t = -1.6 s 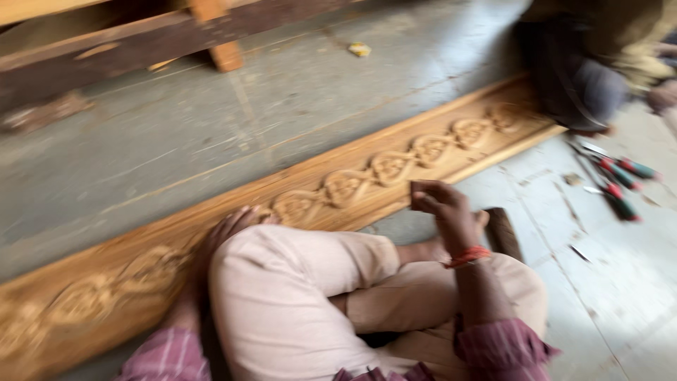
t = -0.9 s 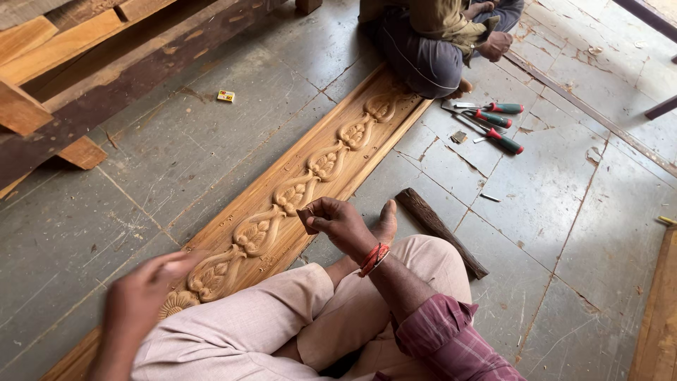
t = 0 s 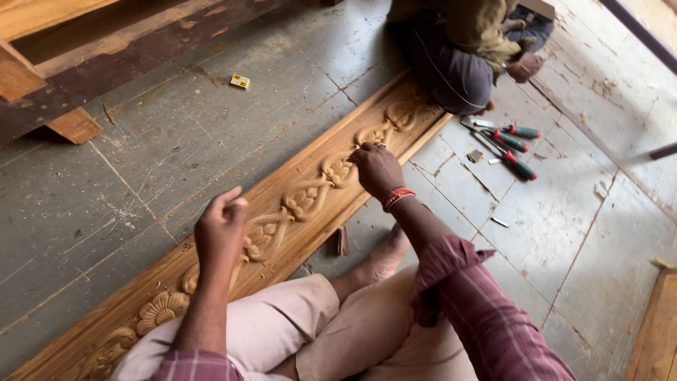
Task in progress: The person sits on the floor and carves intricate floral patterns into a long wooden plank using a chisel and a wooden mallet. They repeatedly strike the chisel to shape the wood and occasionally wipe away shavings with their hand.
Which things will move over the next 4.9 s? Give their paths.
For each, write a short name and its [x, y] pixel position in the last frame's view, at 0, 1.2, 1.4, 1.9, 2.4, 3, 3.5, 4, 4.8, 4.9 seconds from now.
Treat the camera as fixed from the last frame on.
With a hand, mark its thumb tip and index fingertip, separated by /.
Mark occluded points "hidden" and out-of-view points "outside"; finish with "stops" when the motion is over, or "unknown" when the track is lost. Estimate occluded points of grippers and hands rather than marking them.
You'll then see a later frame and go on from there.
left hand: [242, 204]/[238, 192] [249, 190]/[247, 183] [249, 191]/[246, 181] [253, 192]/[251, 184] [253, 195]/[251, 185] [252, 194]/[251, 186] [255, 195]/[253, 186] [254, 195]/[253, 185] [258, 201]/[259, 191] [258, 200]/[259, 190]
right hand: [354, 162]/[351, 162] [334, 159]/[326, 158] [333, 161]/[327, 162] [332, 163]/[322, 158] [320, 165]/[312, 164] [319, 166]/[312, 168] [312, 163]/[308, 168] [320, 160]/[314, 164] [332, 153]/[330, 157] [326, 156]/[323, 159]

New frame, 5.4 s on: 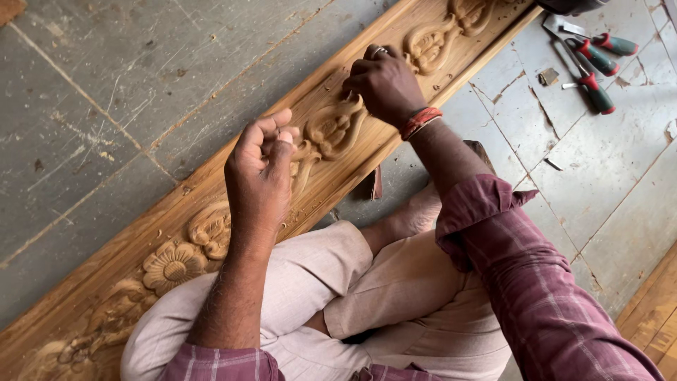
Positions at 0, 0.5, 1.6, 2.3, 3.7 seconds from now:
flat steel chisel with taped middle: hidden hidden hidden [477, 294] [293, 143]
left hand: [285, 135]/[287, 116] [243, 127]/[240, 103] [258, 137]/[262, 122] [317, 208]/[310, 191] [1, 124]/[9, 116]
right hand: [338, 94]/[335, 101] [322, 100]/[317, 102] [422, 46]/[414, 39] [503, 291]/[503, 288] [263, 148]/[263, 157]

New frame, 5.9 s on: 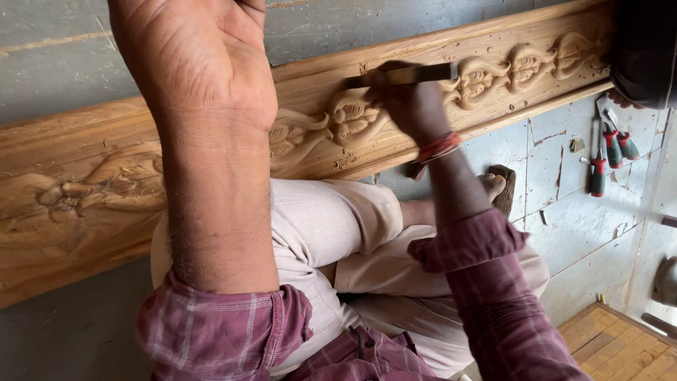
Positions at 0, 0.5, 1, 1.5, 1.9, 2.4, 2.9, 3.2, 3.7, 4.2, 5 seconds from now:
flat steel chisel with taped middle: [402, 75] [391, 76] [421, 75] [441, 71] [442, 70] [451, 61] [463, 68] [422, 76] [405, 63] [385, 61] [489, 54]
right hand: [367, 75]/[364, 78] [362, 84]/[359, 82] [386, 74]/[382, 78] [414, 66]/[410, 72] [411, 70]/[406, 75] [422, 57]/[419, 61] [423, 61]/[419, 66] [397, 81]/[398, 85] [380, 68]/[378, 67] [374, 68]/[370, 63] [473, 47]/[469, 49]

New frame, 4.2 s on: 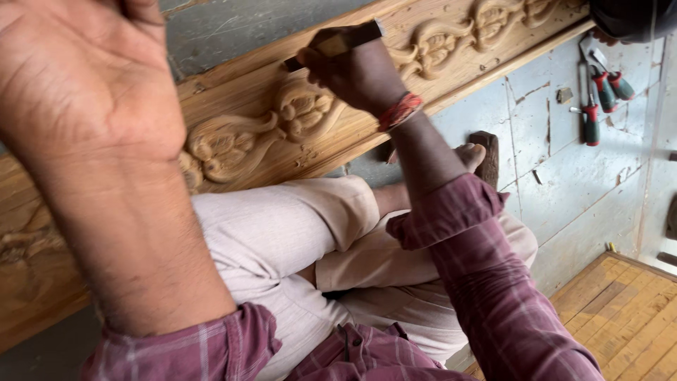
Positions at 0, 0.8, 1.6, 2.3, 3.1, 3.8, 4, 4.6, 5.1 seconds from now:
flat steel chisel with taped middle: [333, 45] [447, 16] [426, 22] [353, 61] [433, 30] [473, 42] [426, 103] [378, 146] [377, 140]
left hand: outside outside outside outside outside outside outside [165, 0]/outside [207, 14]/outside
right hand: [321, 55]/[316, 51] [429, 11]/[425, 14] [426, 17]/[422, 19] [340, 73]/[335, 65] [430, 21]/[418, 21] [444, 34]/[438, 39] [399, 118]/[393, 113] [367, 163]/[360, 154] [366, 153]/[358, 142]

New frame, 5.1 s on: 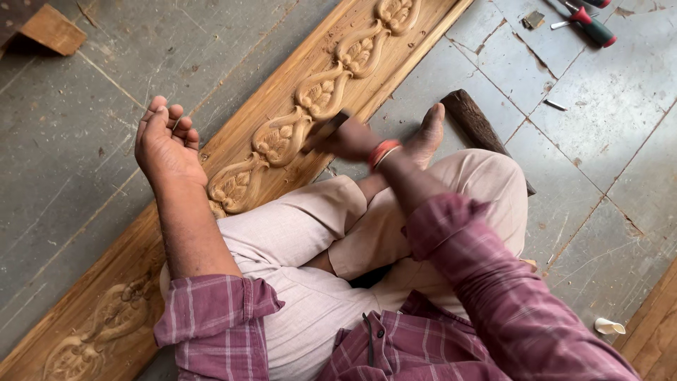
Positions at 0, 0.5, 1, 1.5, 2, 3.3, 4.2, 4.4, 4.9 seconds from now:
folded reddish-brown sandpaper: [360, 136] [360, 136] [320, 127] [279, 118] [270, 124] [311, 89] [366, 53] [347, 107] [256, 67]
flat steel chisel with taped middle: [325, 131] [509, 30] [523, 62] [524, 60] [508, 57] [493, 63] [509, 46] [496, 43] [517, 22]
left hand: [162, 113]/[162, 101] [338, 155]/[323, 150] [339, 127]/[334, 132] [244, 139]/[283, 121] [244, 146]/[277, 122] [292, 94]/[315, 83] [360, 63]/[358, 72] [342, 110]/[335, 107] [260, 83]/[258, 96]
right hand: [320, 144]/[315, 140] [499, 5]/[475, 1] [513, 31]/[485, 26] [510, 29]/[480, 27] [487, 22]/[457, 26] [483, 30]/[449, 34] [521, 17]/[476, 13] [487, 21]/[458, 20] [499, 2]/outside

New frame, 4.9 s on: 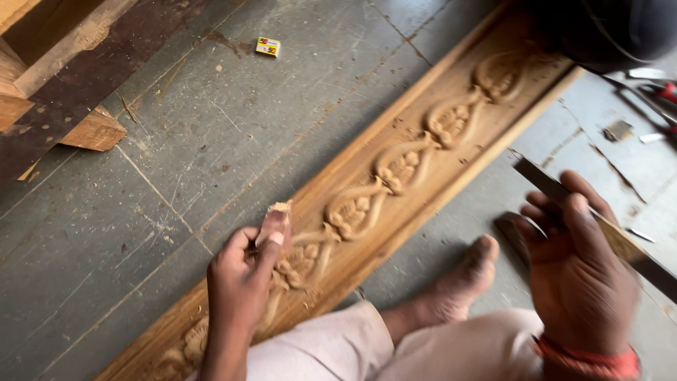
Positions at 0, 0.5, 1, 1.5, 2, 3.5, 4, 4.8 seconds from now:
folded reddish-brown sandpaper: [275, 221] [267, 220] [261, 212] [263, 214] [262, 217] [273, 222] [278, 220] [330, 192]
flat steel chisel with taped middle: [613, 235] [468, 208] [383, 158] [366, 177] [359, 175] [370, 168] [339, 203] [559, 177]
left hand: [277, 239]/[275, 247] [269, 232]/[269, 242] [258, 225]/[257, 230] [262, 224]/[257, 231] [266, 225]/[259, 231] [275, 228]/[267, 234] [279, 229]/[270, 232] [319, 207]/[323, 197]
right hand: [587, 203]/[566, 176] [428, 196]/[427, 184] [357, 171]/[361, 166] [348, 181]/[345, 181] [341, 181]/[338, 182] [344, 183]/[342, 182] [340, 189]/[340, 189] [498, 156]/[497, 152]

